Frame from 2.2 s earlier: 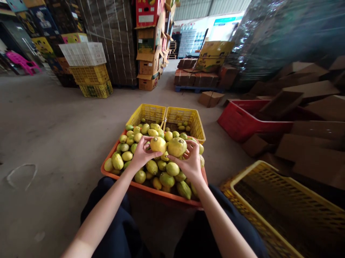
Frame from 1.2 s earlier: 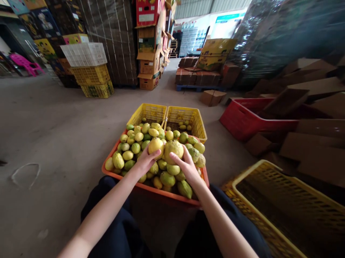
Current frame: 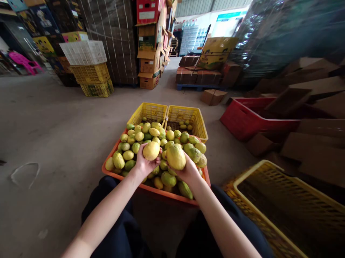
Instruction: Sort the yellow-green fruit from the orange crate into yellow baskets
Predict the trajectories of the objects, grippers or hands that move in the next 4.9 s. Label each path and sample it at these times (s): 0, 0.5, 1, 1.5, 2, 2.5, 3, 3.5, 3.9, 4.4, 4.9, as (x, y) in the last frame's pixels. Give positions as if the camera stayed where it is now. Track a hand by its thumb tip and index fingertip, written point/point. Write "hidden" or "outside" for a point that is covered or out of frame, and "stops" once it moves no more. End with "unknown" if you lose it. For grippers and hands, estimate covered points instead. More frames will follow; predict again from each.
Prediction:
small yellow lemon: (151, 150) (153, 149) (153, 149) (154, 144) (159, 146) (159, 146) (156, 150) (150, 152) (152, 153) (150, 155) (150, 154)
large blemished yellow-green lemon: (176, 157) (178, 154) (178, 153) (177, 151) (177, 149) (177, 150) (177, 156) (183, 155) (178, 155) stops
left hand: (148, 143)/(160, 144) (150, 144)/(157, 143) (147, 143)/(156, 143) (156, 142)/(153, 136) (168, 153)/(157, 137) (165, 150)/(159, 139) (156, 142)/(157, 142) (146, 142)/(153, 142) (148, 142)/(152, 141) (148, 141)/(154, 145) (147, 140)/(154, 145)
right hand: (179, 148)/(175, 149) (181, 144)/(174, 148) (180, 144)/(174, 150) (181, 142)/(179, 144) (167, 154)/(177, 142) (169, 155)/(177, 142) (178, 147)/(176, 147) (188, 144)/(184, 146) (182, 143)/(178, 146) stops

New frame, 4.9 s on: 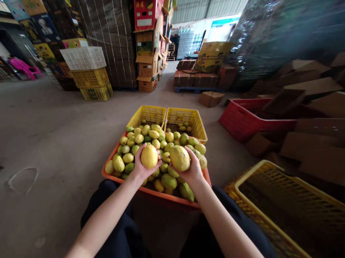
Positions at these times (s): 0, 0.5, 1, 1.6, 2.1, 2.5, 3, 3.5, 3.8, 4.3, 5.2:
small yellow lemon: (149, 156) (151, 156) (151, 156) (153, 155) (153, 154) (152, 153) (154, 153) (153, 145) (158, 148) (160, 150) (158, 153)
large blemished yellow-green lemon: (180, 158) (180, 158) (180, 158) (178, 158) (178, 159) (177, 158) (178, 156) (178, 153) (178, 150) (179, 150) (191, 152)
left hand: (147, 142)/(153, 147) (147, 143)/(153, 145) (149, 143)/(154, 146) (147, 144)/(152, 145) (148, 147)/(154, 144) (146, 145)/(154, 143) (147, 147)/(157, 148) (159, 146)/(148, 137) (163, 149)/(152, 141) (164, 152)/(156, 141) (153, 144)/(158, 137)

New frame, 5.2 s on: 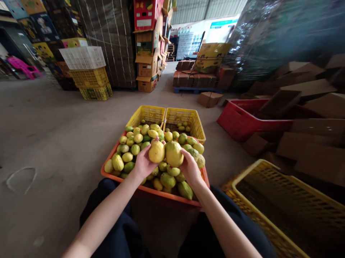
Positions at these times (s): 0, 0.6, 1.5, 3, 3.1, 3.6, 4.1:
small yellow lemon: (157, 152) (158, 168) hidden hidden hidden hidden hidden
large blemished yellow-green lemon: (189, 150) (197, 152) (210, 154) hidden hidden hidden hidden
large smooth yellow lemon: (168, 136) (168, 136) (168, 136) (168, 136) (168, 136) (171, 131) (176, 124)
left hand: (152, 143)/(157, 136) (156, 160)/(164, 160) unknown

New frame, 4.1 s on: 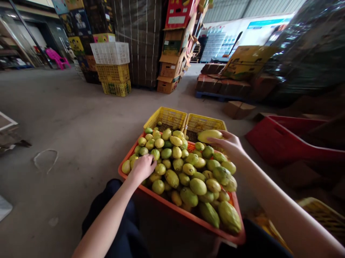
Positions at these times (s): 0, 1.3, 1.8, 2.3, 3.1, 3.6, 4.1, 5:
large smooth yellow lemon: (210, 136) (248, 186) (214, 180) (214, 184) (218, 195) (213, 191) (211, 185) (208, 176)
wrinkled green lemon: hidden (203, 153) (172, 159) (194, 175) (200, 183) (194, 178) (184, 178) (185, 167)
left hand: (154, 160)/(153, 161) (206, 156)/(200, 154) (169, 146)/(178, 151) (185, 164)/(194, 163) (202, 182)/(204, 175) (195, 174)/(198, 171) (186, 168)/(186, 171) (195, 179)/(184, 161)
right hand: (213, 134)/(216, 131) (246, 178)/(240, 174) (219, 167)/(213, 170) (225, 176)/(210, 176) (231, 188)/(214, 181) (226, 181)/(208, 177) unknown

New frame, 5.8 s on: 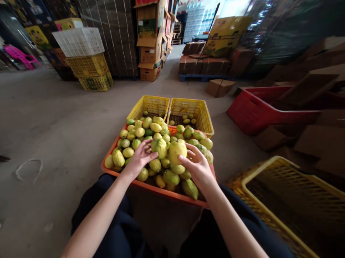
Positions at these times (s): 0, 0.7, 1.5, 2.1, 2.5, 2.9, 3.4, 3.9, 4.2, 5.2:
large smooth yellow lemon: (177, 152) (177, 155) (174, 157) (181, 161) (178, 162) (177, 161) (177, 159) (178, 156) (180, 154) (183, 159)
wrinkled green lemon: (159, 148) (161, 151) (157, 151) (152, 160) (151, 159) (155, 156) (155, 152) (157, 148) (160, 151) (152, 150)
left hand: (160, 153)/(156, 140) (159, 151)/(160, 145) (154, 143)/(158, 144) (150, 146)/(153, 148) (148, 151)/(155, 149) (151, 152)/(157, 150) (150, 145)/(154, 143) (165, 156)/(154, 141) (168, 162)/(158, 144) (147, 141)/(157, 143)
right hand: (177, 154)/(181, 146) (181, 150)/(181, 148) (178, 148)/(175, 150) (182, 148)/(181, 152) (178, 149)/(173, 153) (177, 151)/(175, 154) (175, 152)/(180, 151) unknown

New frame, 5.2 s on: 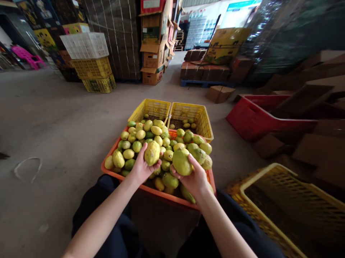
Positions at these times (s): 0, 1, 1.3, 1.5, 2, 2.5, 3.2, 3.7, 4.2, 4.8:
large smooth yellow lemon: (182, 162) (179, 164) (179, 166) (182, 168) (180, 169) (184, 177) (183, 178) (176, 161) stops
wrinkled green lemon: (152, 153) (153, 157) (150, 156) (149, 157) (151, 161) (157, 168) (157, 169) (155, 157) stops
left hand: (148, 143)/(158, 145) (149, 149)/(158, 147) (148, 146)/(155, 148) (146, 146)/(156, 148) (150, 145)/(157, 150) (157, 156)/(158, 160) (157, 157)/(158, 160) (151, 150)/(158, 148) stops
right hand: (185, 151)/(181, 153) (182, 153)/(180, 153) (179, 153)/(176, 155) (181, 154)/(179, 155) (181, 154)/(176, 156) (182, 162)/(178, 167) (181, 164)/(174, 168) (177, 154)/(178, 153) stops

